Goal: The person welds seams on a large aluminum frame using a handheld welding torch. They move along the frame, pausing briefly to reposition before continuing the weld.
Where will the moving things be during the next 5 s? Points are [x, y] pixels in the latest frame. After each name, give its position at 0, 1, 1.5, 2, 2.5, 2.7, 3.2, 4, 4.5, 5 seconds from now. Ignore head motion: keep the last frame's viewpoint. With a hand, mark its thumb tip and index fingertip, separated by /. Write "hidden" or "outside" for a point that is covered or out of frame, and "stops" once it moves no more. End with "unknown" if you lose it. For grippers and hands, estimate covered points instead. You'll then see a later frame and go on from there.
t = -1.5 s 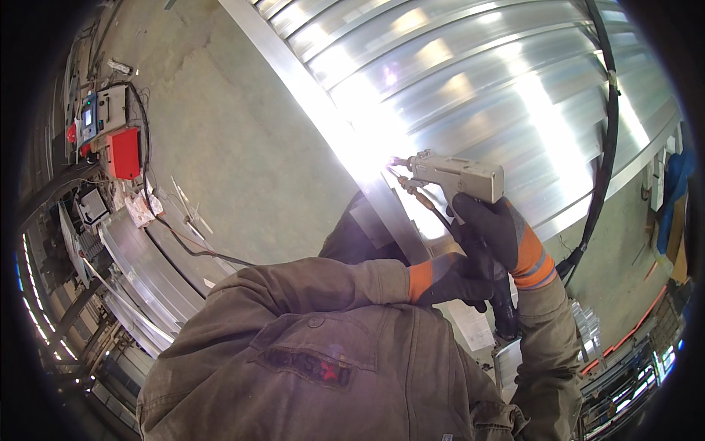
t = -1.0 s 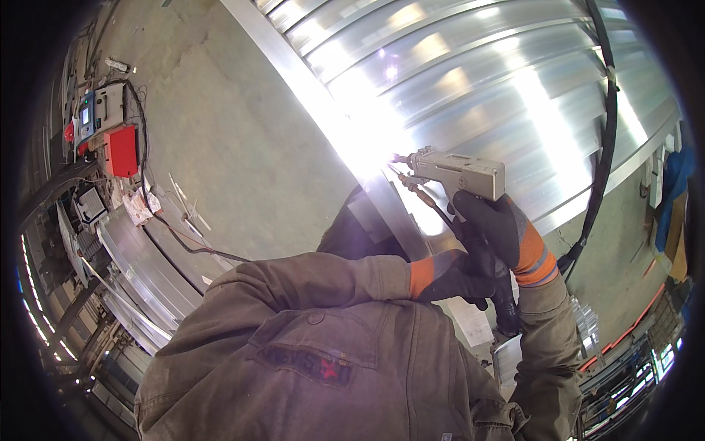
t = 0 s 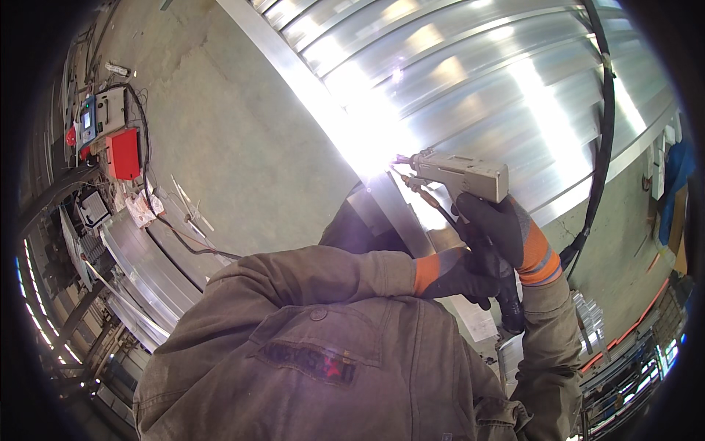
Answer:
handheld laser welding torch: [466, 178] [473, 205] [470, 203] [471, 203] [472, 204] [474, 205] [477, 208] [481, 217] [482, 221] [490, 236]
left hand: [499, 286]/[500, 286] [497, 309]/[499, 307] [496, 304]/[498, 303] [498, 302]/[495, 302] [498, 302]/[501, 299] [498, 305]/[502, 301] [502, 308]/[505, 304] [503, 316]/[510, 309] [506, 320]/[510, 312] [507, 327]/[510, 322]
right hand: [465, 197]/[458, 209] [477, 240]/[467, 228] [472, 237]/[459, 228] [471, 233]/[463, 230] [473, 229]/[463, 230] [474, 229]/[465, 232] [477, 236]/[470, 235] [481, 243]/[474, 242] [481, 253]/[475, 241] [489, 262]/[485, 246]

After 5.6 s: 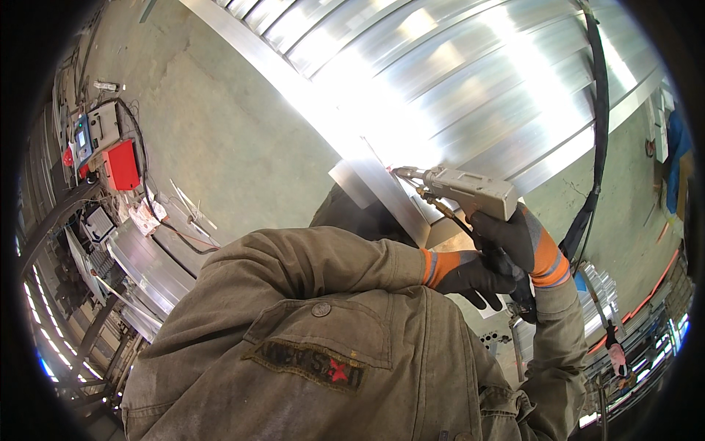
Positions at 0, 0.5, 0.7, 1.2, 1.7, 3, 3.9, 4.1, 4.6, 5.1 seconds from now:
handheld laser welding torch: [475, 192] [475, 189] [475, 189] [478, 191] [482, 196] [486, 210] [493, 228] [490, 224] [485, 221] [487, 218]
left hand: [508, 290]/[515, 285] [514, 284]/[519, 284] [516, 282]/[520, 281] [519, 286]/[524, 286] [521, 293]/[525, 291] [525, 304]/[526, 301] [518, 306]/[521, 300] [518, 300]/[520, 294] [514, 295]/[517, 289] [516, 290]/[520, 291]
right hand: [476, 218]/[471, 215] [478, 224]/[466, 213] [478, 218]/[473, 217] [480, 216]/[471, 208] [484, 226]/[476, 217] [489, 241]/[481, 224] [497, 258]/[492, 244] [492, 252]/[487, 238] [486, 259]/[481, 237] [490, 252]/[483, 230]

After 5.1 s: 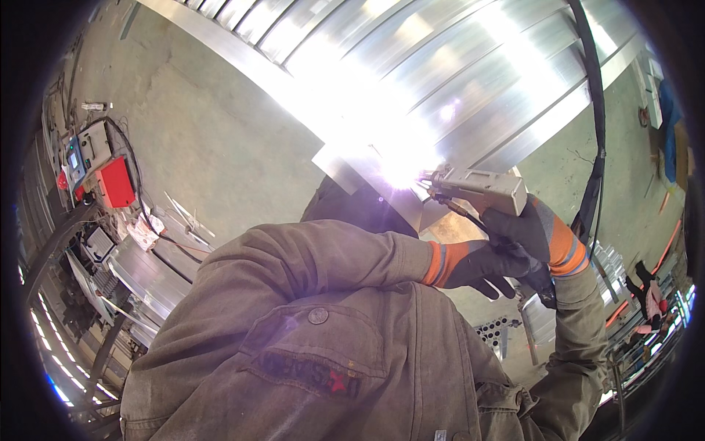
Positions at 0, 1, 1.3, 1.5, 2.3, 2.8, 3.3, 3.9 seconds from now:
handheld laser welding torch: [485, 189] [489, 192] [492, 195] [493, 198] [497, 207] [500, 213] [495, 193] [485, 189]
left hand: [526, 265]/[529, 267] [531, 269]/[534, 271] [530, 273]/[533, 275] [532, 275]/[535, 276] [535, 281]/[538, 283] [537, 288]/[538, 288] [531, 267]/[536, 270] [527, 265]/[531, 263]
right hand: [492, 224]/[482, 203] [495, 222]/[488, 216] [498, 230]/[487, 220] [500, 242]/[487, 226] [502, 251]/[490, 227] [504, 247]/[499, 233] [499, 224]/[493, 213] [489, 218]/[485, 208]

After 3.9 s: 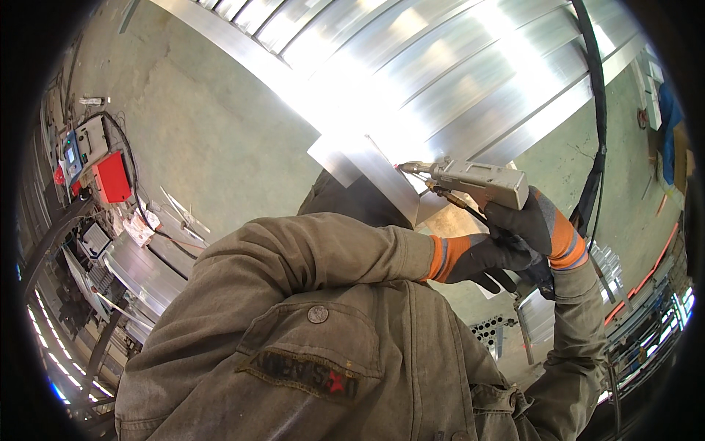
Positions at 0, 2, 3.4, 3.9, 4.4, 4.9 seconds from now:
handheld laser welding torch: [485, 182] [492, 191] [499, 204] [502, 209] [489, 182] [487, 180]
left hand: [528, 260]/[531, 258] [536, 266]/[538, 268] [539, 279]/[537, 284] [542, 282]/[538, 286] [532, 261]/[534, 262] [529, 258]/[532, 261]
right hand: [489, 211]/[484, 202] [497, 232]/[488, 206] [503, 240]/[496, 220] [506, 238]/[501, 221] [493, 209]/[489, 203] [489, 208]/[486, 202]

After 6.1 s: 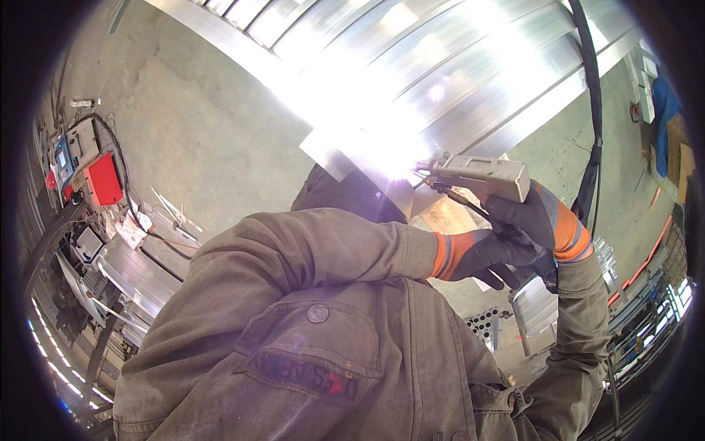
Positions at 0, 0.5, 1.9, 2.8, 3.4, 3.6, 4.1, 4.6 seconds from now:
handheld laser welding torch: [487, 175] [490, 180] [496, 204] [470, 268] hidden hidden hidden outside
black sleeved torch cable: [598, 133] [598, 133] [598, 133] [608, 214] [422, 164] [95, 188] hidden [111, 26]
left hand: [533, 254]/[535, 258] [535, 256]/[536, 262] [537, 277]/[535, 278] [492, 296]/[514, 277] unknown
right hand: [492, 204]/[485, 194] [495, 215]/[487, 201] [501, 234]/[495, 215] [495, 336]/[546, 297] [235, 303]/[225, 344] unknown

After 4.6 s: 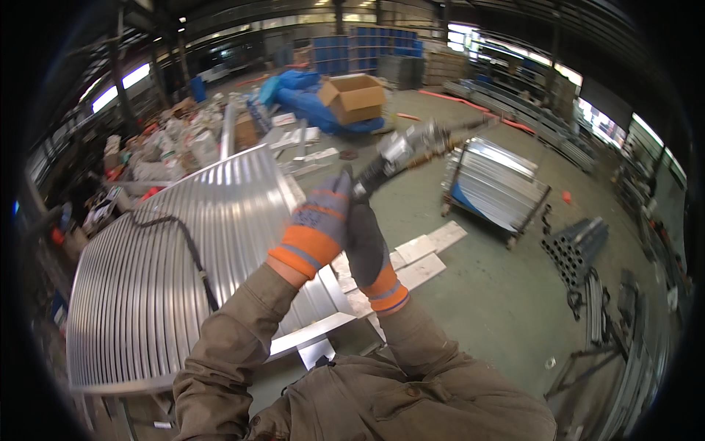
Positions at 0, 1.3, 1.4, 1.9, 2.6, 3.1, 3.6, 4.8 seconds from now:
handheld laser welding torch: [405, 149] [489, 289] [496, 300] [487, 251] [430, 193] [395, 268] [387, 294] [383, 294]
black sleeved torch cable: [209, 295] [312, 351] [307, 343] [311, 385] [389, 390] [416, 383] [399, 374] [385, 365]
left hand: [346, 211]/[348, 170] [240, 291]/[249, 294] [235, 288]/[243, 292] [234, 364]/[246, 366] [353, 376]/[360, 382] [391, 370]/[397, 378] [285, 355]/[272, 368] [239, 323]/[225, 337]
right hand: [350, 210]/[343, 189] [495, 304]/[469, 303] [499, 310]/[477, 307] [485, 250]/[476, 258] [432, 219]/[433, 220] [404, 279]/[406, 281] [390, 308]/[391, 301] [387, 308]/[383, 302]

